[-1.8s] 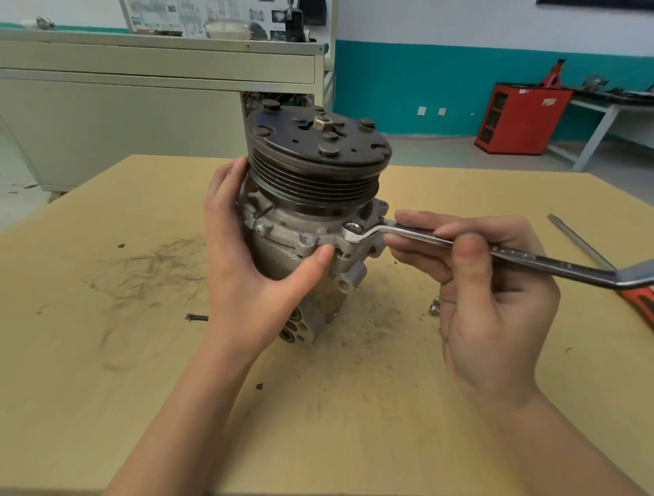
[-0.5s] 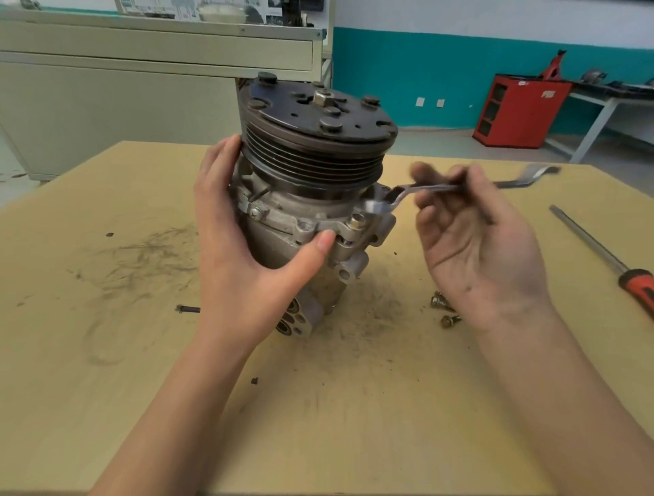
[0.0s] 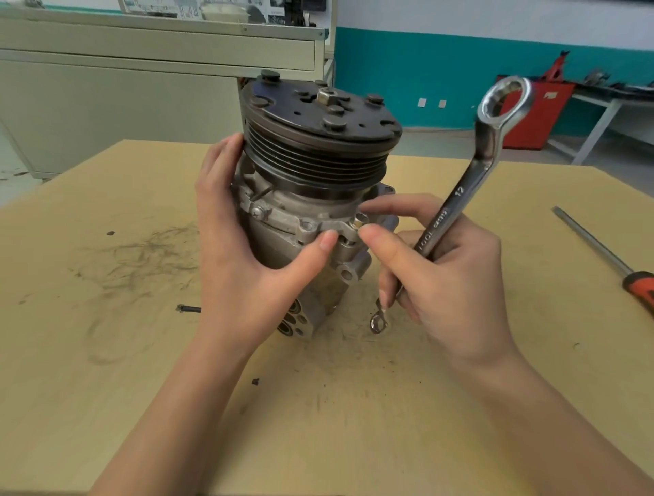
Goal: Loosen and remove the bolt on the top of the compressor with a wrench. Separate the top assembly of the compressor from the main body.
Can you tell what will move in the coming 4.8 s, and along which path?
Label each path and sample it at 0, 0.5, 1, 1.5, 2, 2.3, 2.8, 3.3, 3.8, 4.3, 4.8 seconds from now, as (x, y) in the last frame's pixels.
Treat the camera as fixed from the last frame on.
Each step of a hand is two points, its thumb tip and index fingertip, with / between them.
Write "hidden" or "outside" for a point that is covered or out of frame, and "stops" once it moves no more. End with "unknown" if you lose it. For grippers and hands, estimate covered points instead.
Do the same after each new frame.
silver offset ring wrench: (441, 220) (467, 210) (464, 202) (480, 216) (474, 272) (473, 270) (399, 290) (402, 322) stops
compressor top assembly with black pulley: (318, 156) (317, 157) (316, 157) (314, 156) (310, 156) (315, 157) (316, 159) (311, 147) (318, 156) (317, 138) outside
gray metal compressor housing: (307, 286) (306, 287) (309, 288) (303, 283) (302, 278) (305, 280) (306, 284) (301, 284) (291, 253) stops
short metal flange bolt: (360, 220) (360, 220) (371, 207) (417, 228) hidden hidden hidden hidden hidden hidden hidden
left hand: (327, 220)/(246, 147) (326, 220)/(247, 145) (327, 221)/(246, 147) (322, 222)/(245, 144) (323, 225)/(252, 180) (330, 225)/(261, 169) (327, 225)/(245, 146) (352, 237)/(213, 96) (301, 204)/(266, 73) (322, 171)/(288, 45) (332, 33)/outside
right hand: (365, 227)/(361, 213) (381, 207)/(375, 190) (380, 198)/(375, 189) (423, 212)/(422, 215) (453, 282)/(462, 283) (443, 267)/(462, 275) (391, 278)/(418, 308) (382, 220)/(411, 220) (322, 197)/(392, 63) (323, 211)/(349, 51) (329, 129)/outside

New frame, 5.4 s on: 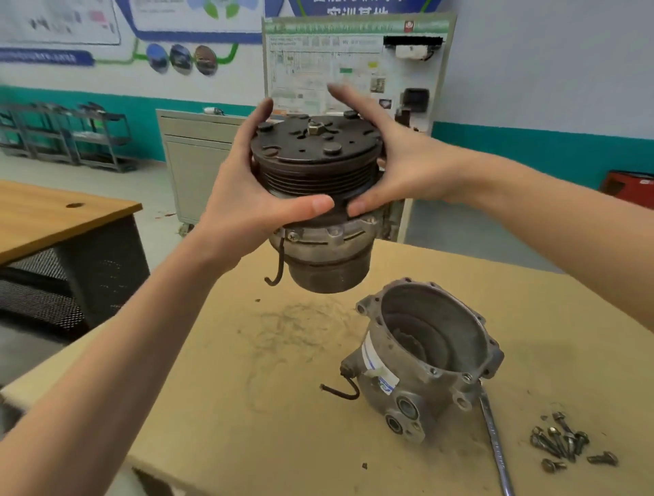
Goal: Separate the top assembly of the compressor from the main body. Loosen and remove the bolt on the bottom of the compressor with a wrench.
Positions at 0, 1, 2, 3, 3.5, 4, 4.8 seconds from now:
compressor top assembly with black pulley: (321, 189) (291, 292) stops
gray metal compressor housing: (421, 358) (421, 358) (403, 349) (425, 334) (419, 341) (420, 343) (430, 381)
left hand: (327, 207)/(275, 109) (309, 308)/(244, 238) (378, 285)/(370, 289) (390, 321)/(378, 304) (421, 272)/(379, 295) (446, 289)/(411, 316) (444, 396)/(386, 294)
right hand: (344, 216)/(325, 104) (320, 304)/(296, 236) (445, 335)/(455, 350) (460, 338)/(452, 287) (494, 287)/(496, 284) (432, 291)/(442, 315) (411, 425)/(507, 325)

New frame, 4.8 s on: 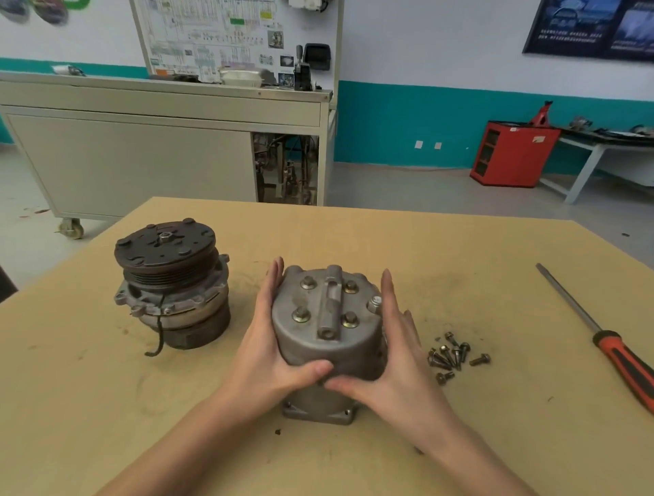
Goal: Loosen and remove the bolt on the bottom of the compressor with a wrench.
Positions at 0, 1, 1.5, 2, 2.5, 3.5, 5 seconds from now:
silver offset ring wrench: hidden (462, 316) (438, 314) (444, 325) (438, 300) (432, 260) (405, 226)
left hand: (338, 350)/(280, 258) (305, 285)/(314, 254) (312, 285)/(319, 259) (306, 290)/(321, 264) (306, 291)/(321, 264) (310, 288)/(318, 265) (300, 288)/(319, 269)
right hand: (314, 385)/(389, 267) (447, 300)/(437, 309) (440, 310)/(418, 309) (440, 317)/(419, 299) (437, 287)/(408, 288) (427, 264)/(411, 268) (404, 216)/(400, 222)

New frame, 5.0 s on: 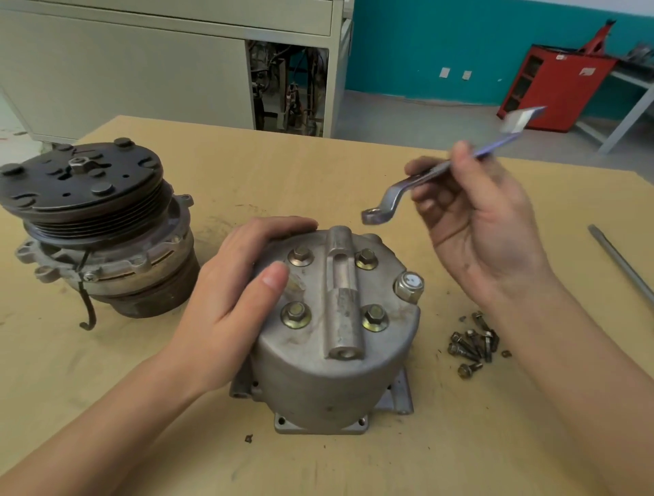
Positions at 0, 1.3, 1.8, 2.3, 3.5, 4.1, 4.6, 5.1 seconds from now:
silver offset ring wrench: (455, 164) (427, 381) (470, 215) (316, 175) (500, 333) (437, 199) (394, 128) (509, 341)
brass-colored hex bolt with washer: (366, 259) (365, 252) (358, 235) (358, 235) (375, 254) stops
left hand: (279, 257)/(313, 224) (279, 255)/(313, 224) (284, 259)/(308, 221) (281, 266)/(306, 217) (291, 268)/(327, 231) (319, 294)/(303, 199) (302, 285)/(296, 197) (300, 288)/(297, 198)
right hand: (451, 147)/(444, 157) (392, 341)/(396, 326) (442, 211)/(443, 205) (307, 170)/(287, 178) (421, 289)/(427, 272) (428, 199)/(424, 190) (393, 105)/(386, 109) (427, 299)/(453, 285)

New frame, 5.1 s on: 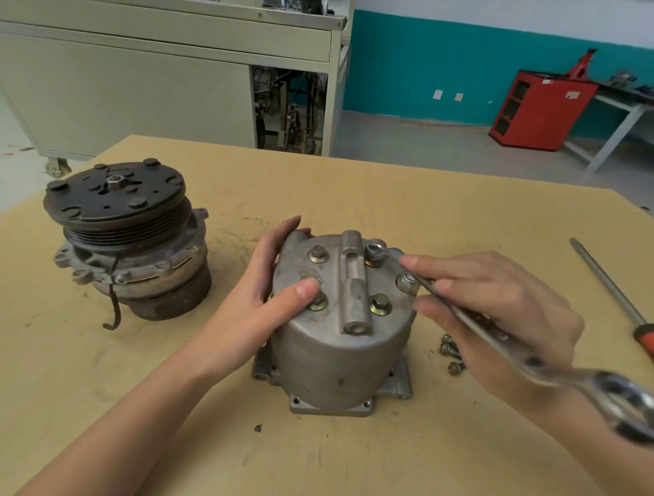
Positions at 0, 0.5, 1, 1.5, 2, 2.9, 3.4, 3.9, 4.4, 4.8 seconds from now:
silver offset ring wrench: (480, 325) (448, 353) (375, 199) (432, 152) (490, 319) (474, 218) (511, 228) (493, 241) (446, 210) (501, 264)
left hand: (309, 286)/(304, 211) (308, 286)/(304, 213) (314, 290)/(303, 211) (312, 288)/(304, 212) (309, 288)/(302, 213) (319, 293)/(306, 216) (326, 294)/(306, 216) (319, 294)/(306, 217) stops
right hand: (414, 293)/(436, 282) (396, 304)/(416, 298) (370, 191)/(352, 178) (428, 143)/(419, 141) (447, 288)/(450, 280) (457, 205)/(433, 220) (471, 204)/(477, 221) (446, 219)/(458, 237) (438, 199)/(427, 204) (438, 239)/(431, 225)

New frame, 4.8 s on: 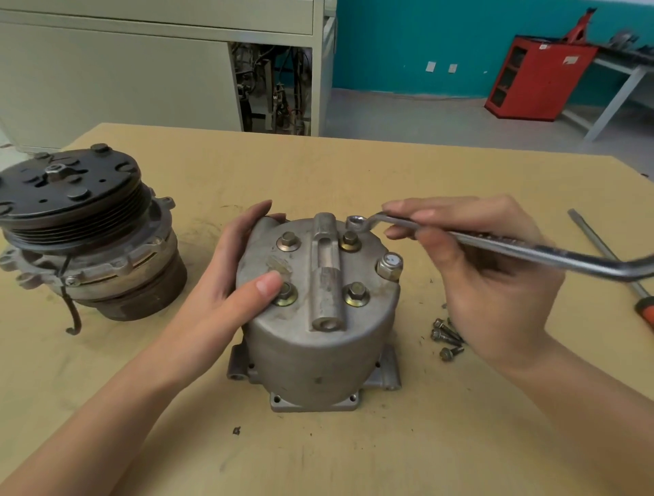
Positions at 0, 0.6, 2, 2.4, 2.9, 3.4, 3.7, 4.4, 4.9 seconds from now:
silver offset ring wrench: (490, 243) (481, 220) (490, 248) (403, 183) (391, 183) (502, 241) (461, 334) (475, 319) (405, 186)
right hand: (417, 218)/(410, 202) (424, 207)/(424, 213) (409, 220)/(409, 225) (396, 183)/(392, 165) (388, 174)/(367, 168) (437, 205)/(444, 215) (391, 282)/(421, 270) (397, 266)/(412, 255) (395, 185)/(396, 163)

